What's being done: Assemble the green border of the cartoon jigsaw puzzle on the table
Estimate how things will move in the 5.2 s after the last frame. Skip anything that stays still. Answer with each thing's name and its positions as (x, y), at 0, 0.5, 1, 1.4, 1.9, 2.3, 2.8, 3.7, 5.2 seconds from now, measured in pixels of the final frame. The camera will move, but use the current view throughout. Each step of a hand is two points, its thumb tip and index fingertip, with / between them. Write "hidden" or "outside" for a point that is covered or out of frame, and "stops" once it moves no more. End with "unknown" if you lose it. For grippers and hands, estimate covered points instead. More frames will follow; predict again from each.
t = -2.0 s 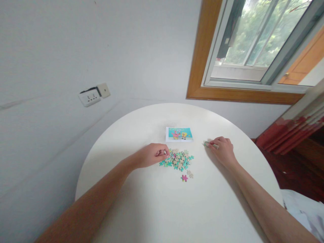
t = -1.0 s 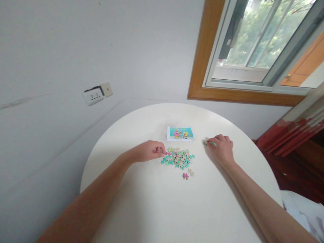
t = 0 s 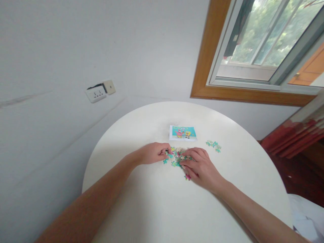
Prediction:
teal puzzle piece: hidden (179, 164) (182, 166) (185, 163) (212, 145) hidden hidden hidden hidden
left hand: (167, 157)/(171, 155) (171, 166)/(173, 159) (171, 166)/(174, 160) (171, 166)/(174, 160) (171, 166)/(173, 160) (171, 165)/(173, 160) (170, 155)/(178, 154) (174, 168)/(175, 160) (170, 164)/(172, 162)
right hand: (185, 167)/(180, 165) (183, 168)/(179, 161) (182, 169)/(181, 166) (187, 161)/(187, 161) (214, 145)/(214, 147) (204, 151)/(200, 151) (195, 161)/(189, 157) (182, 167)/(178, 162) (182, 168)/(180, 164)

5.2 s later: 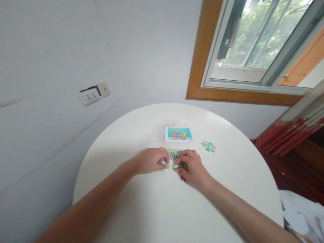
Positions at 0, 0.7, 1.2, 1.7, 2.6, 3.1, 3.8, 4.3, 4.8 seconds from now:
green puzzle piece: (175, 166) (207, 142) hidden hidden hidden hidden hidden hidden hidden
green puzzle piece: hidden hidden hidden (174, 166) (211, 146) hidden hidden hidden hidden
teal puzzle piece: hidden hidden hidden hidden hidden hidden (174, 163) (199, 145) hidden
left hand: (166, 166)/(167, 164) (166, 167)/(168, 165) (169, 167)/(171, 164) (166, 169)/(169, 164) (161, 156)/(162, 155) (162, 158)/(166, 156) (168, 162)/(169, 159) (159, 161)/(161, 159) (160, 164)/(162, 161)
right hand: (178, 170)/(176, 166) (208, 141)/(208, 142) (188, 158)/(183, 158) (178, 169)/(174, 167) (214, 145)/(212, 146) (202, 148)/(199, 146) (180, 167)/(177, 165) (202, 145)/(202, 147) (201, 147)/(199, 146)

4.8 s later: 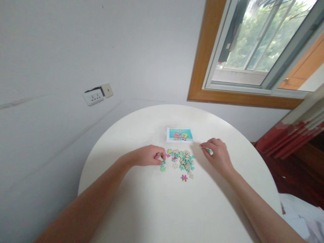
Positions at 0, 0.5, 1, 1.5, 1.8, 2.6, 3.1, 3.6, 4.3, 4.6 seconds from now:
light green puzzle piece: (163, 169) (163, 169) (170, 170) (169, 172) (171, 174) (174, 176) (175, 174) (175, 174) (172, 179) (200, 146)
left hand: (162, 163)/(164, 161) (157, 169)/(161, 164) (165, 172)/(167, 167) (165, 176)/(168, 168) (166, 173)/(168, 169) (163, 163)/(162, 160) (163, 150)/(162, 150) (163, 151)/(161, 151) (161, 157)/(162, 153) (162, 157)/(162, 153)
right hand: (202, 148)/(200, 147) (178, 171)/(174, 167) (173, 174)/(171, 168) (174, 174)/(169, 170) (171, 178)/(169, 172) (176, 179)/(175, 174) (178, 177)/(176, 174) (180, 176)/(177, 173) (177, 180)/(176, 181) (203, 148)/(201, 148)

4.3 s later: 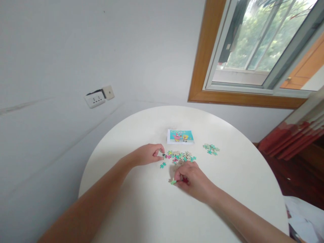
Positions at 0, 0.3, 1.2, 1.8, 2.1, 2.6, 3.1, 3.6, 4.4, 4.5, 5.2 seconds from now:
light green puzzle piece: (173, 182) (201, 148) hidden hidden hidden hidden hidden hidden hidden hidden hidden
green puzzle piece with black patch: (164, 156) (164, 156) (164, 156) (164, 156) (164, 156) (162, 159) (163, 159) (204, 140) hidden hidden hidden
left hand: (162, 159)/(162, 155) (163, 159)/(163, 155) (163, 159)/(164, 155) (163, 161)/(164, 157) (161, 163)/(160, 156) (158, 163)/(158, 158) (162, 163)/(158, 162) (171, 152)/(173, 150) (171, 150)/(174, 146) (171, 151)/(175, 146) (175, 158)/(179, 153)
right hand: (178, 183)/(177, 184) (205, 150)/(203, 149) (171, 157)/(168, 156) (171, 158)/(169, 156) (164, 162)/(163, 156) (165, 160)/(164, 158) (167, 160)/(164, 158) (204, 141)/(202, 142) (198, 152)/(194, 153) (195, 157)/(190, 156) (181, 159)/(180, 154)

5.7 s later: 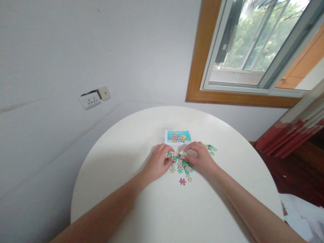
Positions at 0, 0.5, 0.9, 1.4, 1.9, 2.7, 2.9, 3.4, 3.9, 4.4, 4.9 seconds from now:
pale green puzzle piece: (183, 154) (208, 145) hidden hidden hidden hidden hidden hidden hidden hidden hidden
left hand: (171, 158)/(174, 154) (169, 156)/(174, 152) (171, 162)/(181, 158) (167, 158)/(177, 158) stops
right hand: (184, 156)/(185, 152) (206, 147)/(207, 144) (192, 159)/(184, 158) (189, 160)/(181, 158) (184, 157)/(181, 154) unknown

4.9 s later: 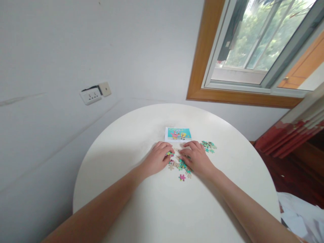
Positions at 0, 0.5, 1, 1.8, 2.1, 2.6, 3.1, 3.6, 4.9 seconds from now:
pale puzzle piece: hidden hidden hidden (185, 150) (195, 143) hidden hidden hidden hidden
left hand: (169, 156)/(174, 155) (169, 156)/(175, 154) (166, 151)/(171, 150) (166, 152)/(171, 150) (166, 152)/(171, 150) (173, 158)/(181, 154) (177, 168)/(182, 164) (178, 167)/(183, 162) (178, 168)/(182, 167)
right hand: (181, 158)/(179, 154) (179, 159)/(179, 156) (204, 141)/(201, 141) (187, 152)/(186, 149) (197, 144)/(197, 144) (196, 152)/(193, 152) (196, 163)/(194, 163) (193, 162)/(188, 160) (196, 169)/(192, 166)

